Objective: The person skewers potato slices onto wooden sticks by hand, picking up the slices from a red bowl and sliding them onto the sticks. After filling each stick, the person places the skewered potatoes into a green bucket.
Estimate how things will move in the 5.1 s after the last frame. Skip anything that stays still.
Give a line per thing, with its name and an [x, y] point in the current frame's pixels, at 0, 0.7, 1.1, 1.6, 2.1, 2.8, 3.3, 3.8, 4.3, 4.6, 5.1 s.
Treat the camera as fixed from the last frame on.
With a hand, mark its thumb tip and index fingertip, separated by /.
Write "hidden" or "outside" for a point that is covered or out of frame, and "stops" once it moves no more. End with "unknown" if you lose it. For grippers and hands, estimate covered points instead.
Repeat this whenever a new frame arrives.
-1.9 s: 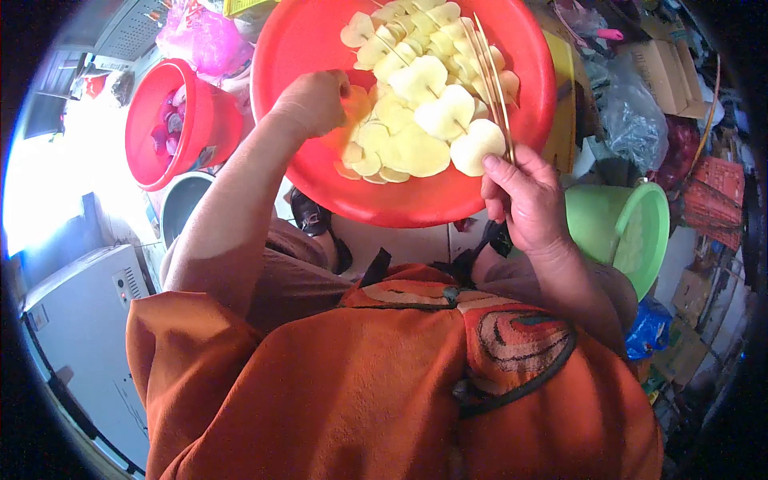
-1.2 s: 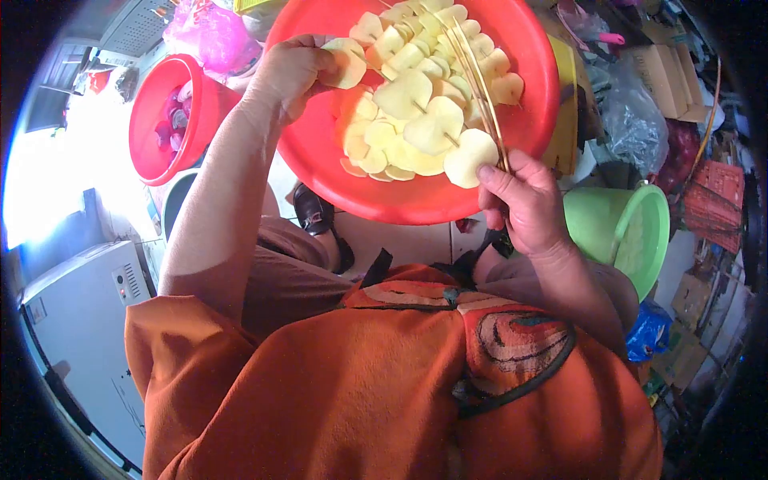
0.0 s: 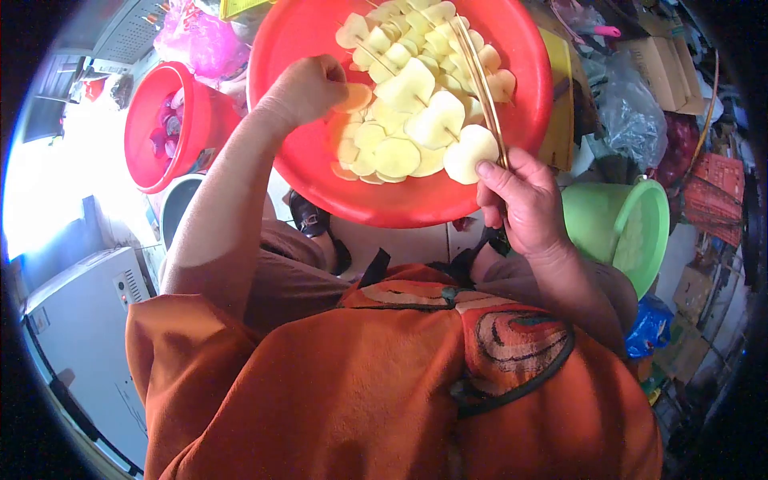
wooden skewer with potato slices: [434, 118] [430, 117] [432, 120] [431, 123] [431, 122] [431, 121] [433, 122] [430, 125] [427, 128] [429, 127] [422, 133]
round potato slice: hidden hidden [351, 106] [334, 78] [344, 103] hidden hidden hidden hidden hidden hidden
oblong potato slice: hidden hidden hidden hidden hidden [356, 106] [349, 95] [348, 51] [328, 43] [332, 42] [343, 58]
left hand: [343, 89]/[338, 86] [324, 70]/[318, 55] [356, 128]/[353, 123] [333, 69]/[332, 64] [325, 87]/[328, 73] [357, 120]/[359, 113] [334, 109]/[334, 99] [334, 53]/[343, 51] [319, 41]/[325, 35] [320, 38]/[328, 36] [325, 42]/[337, 44]
right hand: [486, 163]/[477, 169] [485, 164]/[475, 166] [484, 166]/[475, 168] [485, 168]/[473, 170] [484, 168]/[475, 172] [483, 167]/[474, 171] [484, 167]/[475, 171] [485, 171]/[472, 174] [483, 174]/[471, 175] [482, 173]/[473, 174] [476, 179]/[466, 178]

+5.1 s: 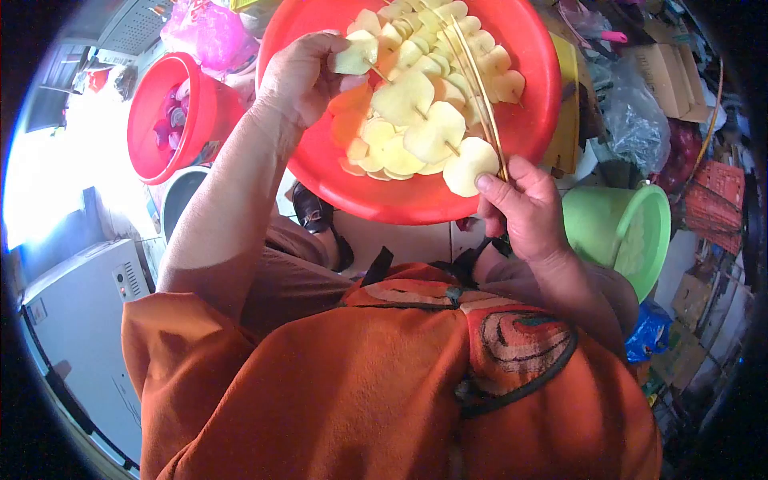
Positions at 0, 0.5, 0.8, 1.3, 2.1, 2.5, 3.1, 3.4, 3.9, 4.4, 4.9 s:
wooden skewer with potato slices: [434, 130] [436, 127] [448, 115] [451, 115] [460, 113] [454, 113] [453, 115] [453, 119] [441, 129] stops
bunch of bare wooden skewers: [486, 104] [488, 103] [500, 96] [505, 95] [513, 93] [508, 94] [506, 95] [504, 96] [493, 102] stops
oblong potato slice: [355, 53] [379, 70] [395, 59] [397, 59] [406, 58] [402, 59] [400, 60] [396, 62] [381, 75] [373, 76] [373, 74]
thin potato slice: hidden hidden hidden hidden hidden hidden [366, 103] [352, 86] [349, 105] [340, 52] [336, 44]
left hand: [338, 35]/[350, 38] [368, 54]/[379, 63] [364, 83]/[362, 82] [363, 149]/[360, 140] [385, 112]/[376, 109] [372, 95]/[370, 93] [370, 115]/[361, 108] [342, 102]/[336, 95] [355, 97]/[354, 94] [339, 40]/[352, 38] [338, 30]/[342, 31]
right hand: [486, 177]/[476, 176] [483, 172]/[477, 175] [497, 164]/[488, 166] [499, 165]/[490, 164] [509, 161]/[500, 167] [504, 161]/[495, 167] [503, 162]/[493, 163] [503, 167]/[494, 169] [495, 172]/[485, 176] [491, 176]/[479, 175] [492, 174]/[480, 172]

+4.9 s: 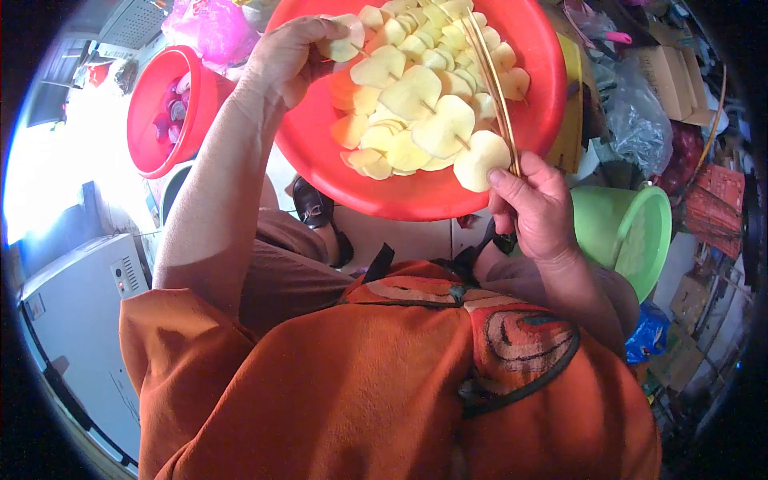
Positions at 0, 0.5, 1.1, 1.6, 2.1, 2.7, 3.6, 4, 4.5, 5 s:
wooden skewer with potato slices: [443, 125] [441, 125] [434, 130] [427, 103] [425, 106] [430, 92] [424, 89] [424, 93] [421, 98] [430, 84]
bunch of bare wooden skewers: [497, 97] [494, 96] [486, 105] [489, 98] [485, 100] [488, 88] [482, 85] [482, 89] [482, 89] [492, 78]
oblong potato slice: [378, 67] [381, 67] [383, 71] [397, 63] [398, 72] [402, 53] [393, 53] [394, 58] [391, 66] [406, 50]
thin potato slice: [341, 37] [365, 43] [377, 53] [390, 41] [392, 50] [392, 37] [385, 37] [387, 41] [380, 46] [390, 33]
left hand: [343, 23]/[347, 24] [349, 27]/[360, 24] [365, 37]/[375, 47] [387, 51]/[384, 38] [396, 64]/[386, 47] [414, 71]/[421, 71] [408, 77]/[410, 60] [410, 75]/[418, 74] [387, 58]/[398, 52] [381, 55]/[384, 54]
right hand: [498, 171]/[485, 169] [488, 174]/[481, 167] [479, 184]/[473, 177] [482, 180]/[477, 173] [479, 180]/[475, 177] [481, 167]/[475, 163] [477, 163]/[469, 161] [476, 168]/[468, 163] [479, 166]/[471, 162] [489, 152]/[480, 150]

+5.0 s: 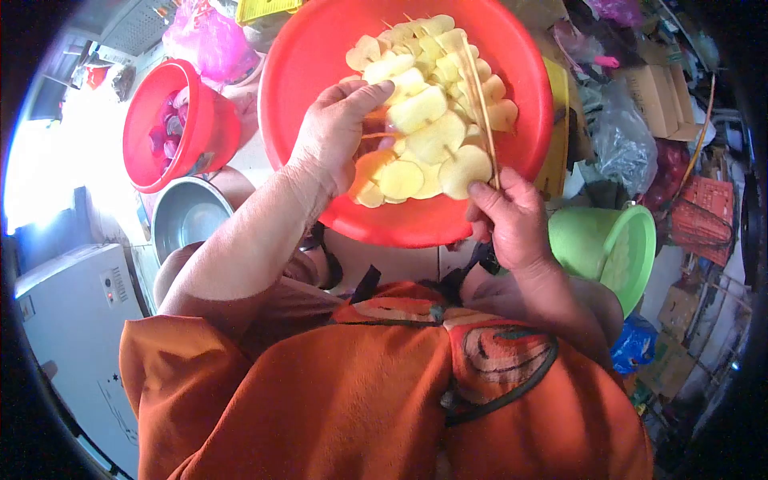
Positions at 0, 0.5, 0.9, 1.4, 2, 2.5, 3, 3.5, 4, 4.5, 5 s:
wooden skewer with potato slices: [424, 118] [449, 96] [447, 102] [447, 102] [447, 102] [447, 102] [447, 102] [447, 102] hidden hidden hidden
bunch of bare wooden skewers: [482, 115] [487, 73] [487, 114] [388, 168] [399, 164] [405, 169] [415, 165] stops
bundle of potato skewers: [437, 67] [437, 67] [437, 67] [437, 67] [437, 67] [437, 67] [437, 67] [426, 74] [429, 77] [433, 78] [432, 86]
left hand: [380, 91]/[382, 88] outside outside unknown
right hand: [477, 185]/[469, 183] [489, 123]/[478, 125] [494, 158]/[484, 154] [429, 212]/[430, 189] [464, 220]/[465, 183] [488, 215]/[490, 179] [480, 120]/[498, 82] [463, 80]/[486, 54] [461, 81]/[475, 54] [464, 90]/[477, 52] [454, 95]/[465, 67]

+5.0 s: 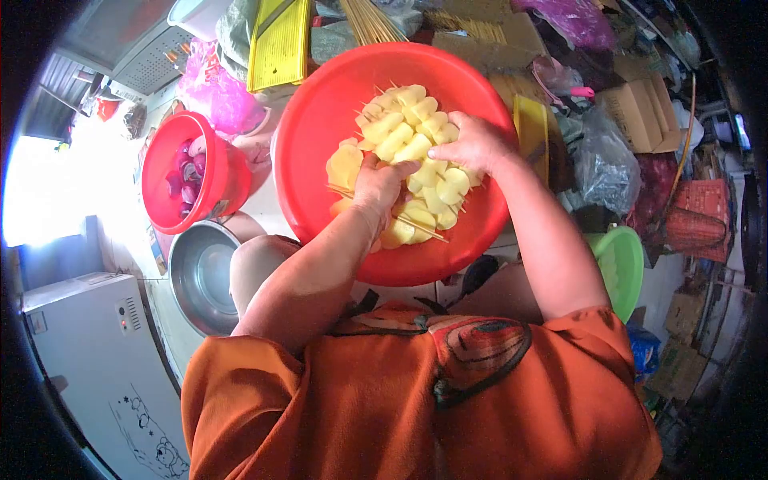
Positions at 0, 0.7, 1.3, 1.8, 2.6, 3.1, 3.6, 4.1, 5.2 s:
bunch of bare wooden skewers: [407, 218] [407, 218] [407, 218] [407, 218] [407, 218] [407, 218] [407, 218] [407, 218] [394, 194]
bundle of potato skewers: [418, 144] [416, 142] [421, 141] [468, 152] [644, 309] [600, 285] [612, 284] [608, 279] hidden
left hand: [416, 163]/[400, 154] [420, 164]/[410, 155] [425, 162]/[411, 135] [466, 191]/[454, 135] [641, 317]/[640, 312] [619, 300]/[612, 280] [563, 285]/[552, 259] [349, 230]/[357, 214] [343, 152]/[347, 145]
right hand: [434, 155]/[444, 126] [429, 158]/[418, 131] [433, 154]/[425, 119] [482, 182]/[488, 118] [645, 315]/[650, 291] [607, 294]/[620, 279] [591, 303]/[608, 286] [594, 297]/[610, 280] [430, 221]/[432, 213]

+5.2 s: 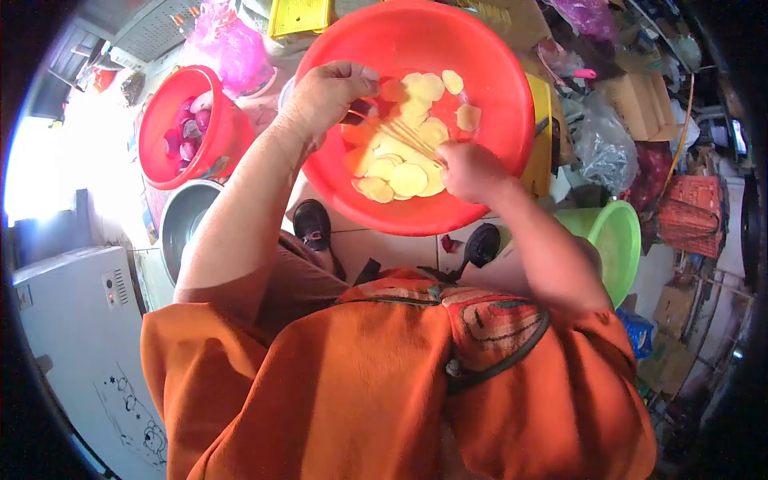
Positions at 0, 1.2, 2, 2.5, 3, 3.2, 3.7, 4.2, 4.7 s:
bunch of bare wooden skewers: [412, 140] [489, 115] [487, 108] [494, 107] [486, 106] [483, 104] [488, 115] [491, 123] [519, 123]
single wooden skewer: hidden [461, 117] [427, 123] [432, 121] [431, 127] [428, 128] [425, 113] [425, 94] [458, 94]
large round potato slice: hidden [427, 85] [353, 65] [359, 62] [379, 79] [372, 75] [420, 107] [460, 147] [491, 144]
left hand: [373, 85]/[375, 82] [421, 82]/[422, 79] [356, 62]/[354, 48] [358, 59]/[360, 52] [366, 66]/[373, 65] [356, 55]/[363, 54] [405, 85]/[410, 95] [456, 131]/[448, 131] [388, 138]/[386, 127]
right hand: [446, 169]/[448, 162] [500, 178]/[488, 164] [490, 184]/[474, 158] [494, 182]/[480, 157] [482, 182]/[473, 160] [479, 184]/[471, 160] [470, 178]/[468, 160] [471, 170]/[468, 154] [498, 156]/[491, 148]

